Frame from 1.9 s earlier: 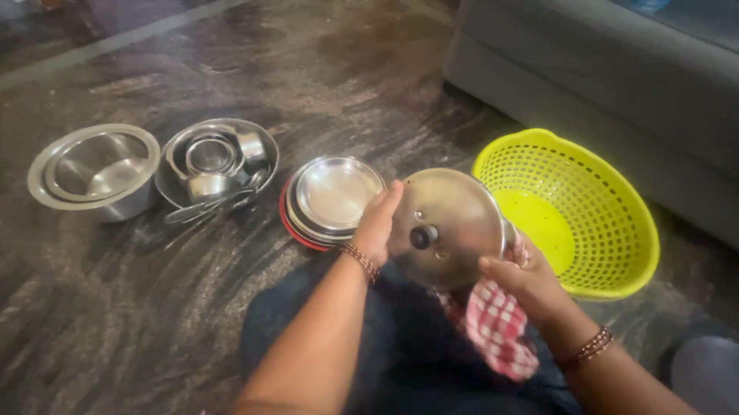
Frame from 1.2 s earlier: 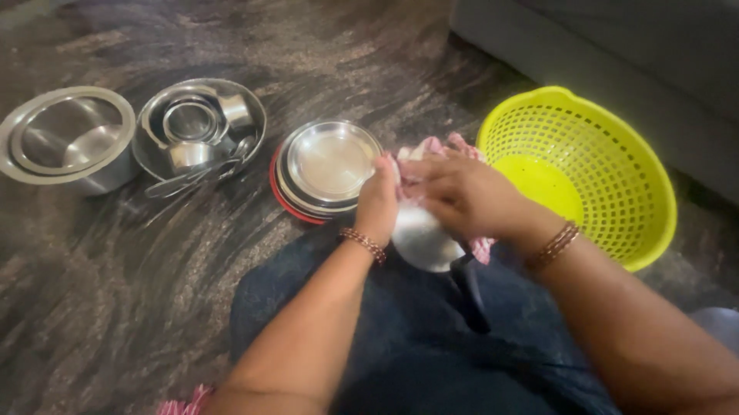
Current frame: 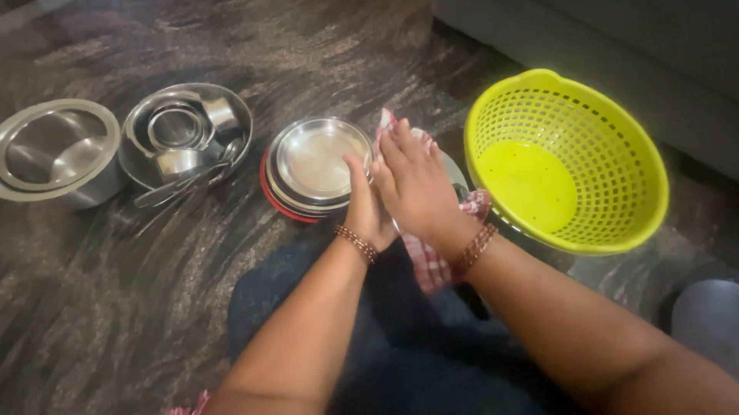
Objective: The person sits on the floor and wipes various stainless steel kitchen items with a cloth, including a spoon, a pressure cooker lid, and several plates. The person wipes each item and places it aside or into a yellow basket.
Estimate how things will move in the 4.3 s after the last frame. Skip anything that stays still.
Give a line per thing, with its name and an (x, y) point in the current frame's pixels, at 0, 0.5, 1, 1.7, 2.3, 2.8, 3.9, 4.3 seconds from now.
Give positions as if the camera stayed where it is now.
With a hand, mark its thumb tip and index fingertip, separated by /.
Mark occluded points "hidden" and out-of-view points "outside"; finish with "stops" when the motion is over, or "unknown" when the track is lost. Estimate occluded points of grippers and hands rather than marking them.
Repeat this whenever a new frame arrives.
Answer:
steel pressure cooker lid with black handle: (445, 184) (423, 203) (424, 204) (430, 195) (431, 203) (435, 196) (419, 223) (456, 215)
red and white checked cloth: (436, 251) (452, 235) (495, 295) (497, 263) (467, 224) (450, 233) (452, 236) (500, 249)
left hand: (342, 152)/(404, 136) (365, 154)/(414, 167) (388, 159)/(414, 165) (391, 159)/(412, 161) (396, 162)/(422, 167) (393, 161)/(422, 165) (364, 166)/(411, 156) (427, 187)/(443, 198)
right hand: (376, 169)/(385, 134) (448, 276)/(426, 261) (460, 252)/(456, 247) (484, 202)/(483, 204) (474, 255)/(452, 230) (426, 266)/(412, 245) (395, 181)/(378, 171) (500, 162)/(488, 159)

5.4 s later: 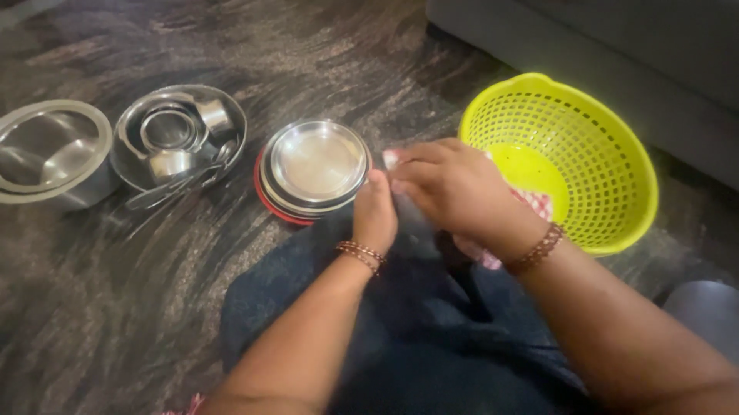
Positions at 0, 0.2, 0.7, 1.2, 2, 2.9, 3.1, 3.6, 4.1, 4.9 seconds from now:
steel pressure cooker lid with black handle: (423, 225) (422, 210) (440, 216) (434, 223) (422, 212) (428, 208) (427, 214) (424, 214) (436, 189) (438, 216)
red and white checked cloth: (499, 236) (434, 175) (476, 244) (490, 242) (472, 248) (478, 246) (480, 249) (471, 241) (471, 238) (501, 294)
left hand: (372, 172)/(397, 188) (387, 170)/(399, 193) (390, 171)/(395, 192) (411, 177)/(404, 190) (389, 171)/(382, 184) (373, 159)/(397, 176) (388, 162)/(384, 177) (386, 171)/(386, 184) (359, 158)/(406, 174) (404, 172)/(410, 188)
right hand: (403, 189)/(394, 175) (447, 210)/(434, 180) (483, 281)/(461, 260) (437, 178)/(418, 160) (445, 293)/(416, 268) (437, 292)/(407, 273) (471, 296)/(443, 279) (469, 268)/(447, 253) (393, 219)/(393, 183) (489, 233)/(477, 201)

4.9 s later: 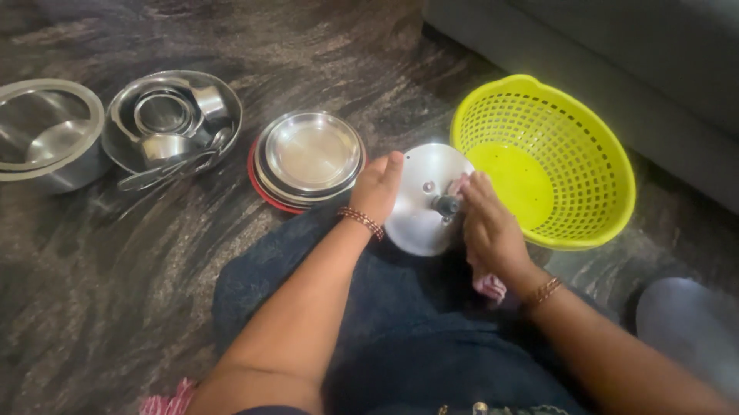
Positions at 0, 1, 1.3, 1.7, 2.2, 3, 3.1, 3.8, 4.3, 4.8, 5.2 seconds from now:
steel pressure cooker lid with black handle: (427, 199) (451, 206) (414, 187) (395, 154) (371, 110) (294, 51) (314, 41) (406, 102) (379, 82) (362, 89) (370, 91)
red and white checked cloth: (485, 274) (503, 278) (478, 285) (480, 273) (439, 273) (465, 237) (470, 234) (417, 177) (407, 235) (409, 205) (398, 185)
left hand: (397, 154)/(401, 173) (423, 172)/(413, 181) (382, 145)/(384, 160) (297, 120)/(362, 118) (421, 170)/(419, 171) (314, 133)/(294, 127) (342, 137)/(324, 126) (373, 153)/(417, 145) (370, 132)/(397, 135) (365, 140)/(378, 141) (366, 140)/(379, 144)
right hand: (475, 217)/(465, 185) (497, 210)/(491, 218) (466, 257)/(464, 236) (452, 280)/(434, 257) (418, 214)/(404, 228) (470, 193)/(443, 191) (473, 183)/(444, 182) (387, 233)/(403, 170) (419, 237)/(403, 237) (401, 199)/(380, 168) (414, 216)/(385, 196)

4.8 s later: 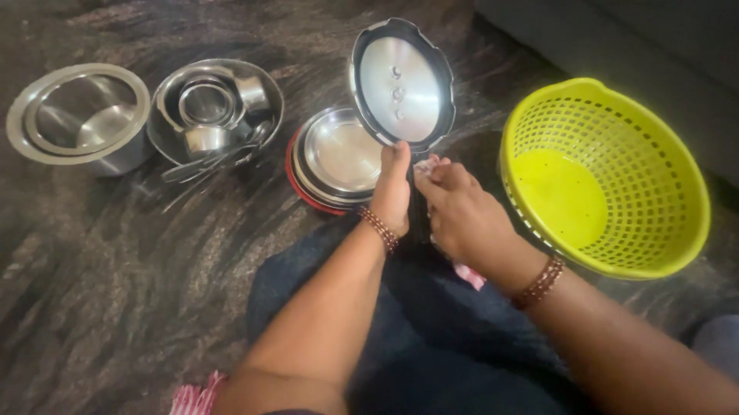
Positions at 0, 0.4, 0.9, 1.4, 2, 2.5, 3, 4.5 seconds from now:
steel pressure cooker lid with black handle: (401, 86) (409, 89) (396, 86) (412, 80) (407, 86) (434, 77) (327, 97) (400, 107)
red and white checked cloth: (445, 219) (434, 196) (453, 230) (459, 184) (479, 231) (437, 262) (450, 265) (472, 281)
left hand: (399, 143)/(414, 143) (401, 143)/(414, 147) (387, 134)/(409, 144) (378, 136)/(423, 131) (410, 134)/(429, 136) (427, 141)/(437, 149) (368, 123)/(382, 125) (408, 153)/(421, 158)
right hand: (436, 212)/(415, 176) (450, 232)/(418, 207) (466, 266)/(451, 261) (395, 226)/(408, 157) (499, 191)/(476, 175) (426, 212)/(417, 204) (456, 220)/(434, 230) (458, 236)/(434, 215)

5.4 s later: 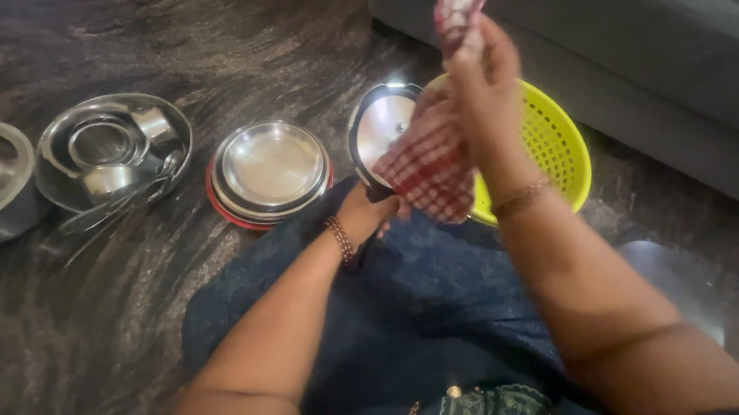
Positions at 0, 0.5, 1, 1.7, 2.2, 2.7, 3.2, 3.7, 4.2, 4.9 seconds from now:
steel pressure cooker lid with black handle: (390, 133) (429, 157) (425, 160) (415, 160) (417, 156) (417, 157) (425, 158) (433, 161) (417, 157) (397, 113)
red and white checked cloth: (434, 150) (391, 204) (420, 223) (427, 187) (414, 219) (463, 138) (405, 151) (464, 173) (451, 164) (489, 156)
left hand: (398, 199)/(395, 192) (409, 227)/(403, 209) (405, 231)/(403, 218) (409, 218)/(403, 192) (403, 229)/(404, 196) (409, 224)/(404, 199) (399, 206)/(395, 190) (399, 213)/(394, 197) (405, 213)/(400, 197) (385, 198)/(364, 162)
right hand: (449, 59)/(459, 28) (419, 247)/(386, 200) (423, 240)/(395, 213) (440, 179)/(436, 145) (416, 213)/(409, 211) (466, 136)/(475, 103) (372, 170)/(376, 155) (481, 94)/(473, 94) (467, 119)/(473, 97) (504, 130)/(511, 93)

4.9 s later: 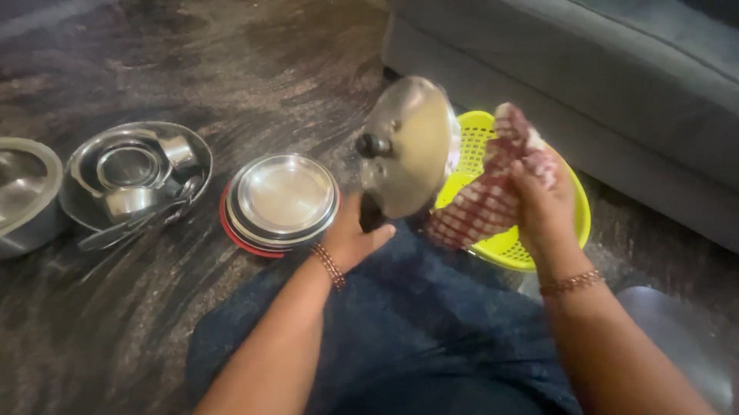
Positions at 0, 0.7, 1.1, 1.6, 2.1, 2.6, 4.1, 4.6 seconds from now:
steel pressure cooker lid with black handle: (406, 146) (402, 143) (398, 152) (383, 136) (380, 153) (420, 210) (223, 98) (177, 137)
red and white checked cloth: (494, 190) (398, 187) (391, 191) (395, 198) (404, 197) (417, 163) (395, 275) (397, 278)
left hand: (393, 226)/(373, 191) (388, 203)/(378, 179) (392, 214)/(393, 192) (336, 191)/(384, 190) (355, 189)/(372, 201) (396, 252)/(374, 223) (253, 157)/(220, 149) (198, 172)/(164, 168)
right hand: (508, 167)/(514, 133) (387, 229)/(366, 190) (389, 237)/(353, 200) (375, 244)/(353, 204) (419, 228)/(402, 196) (418, 177)/(397, 158) (409, 231)/(392, 241) (403, 237)/(384, 249)

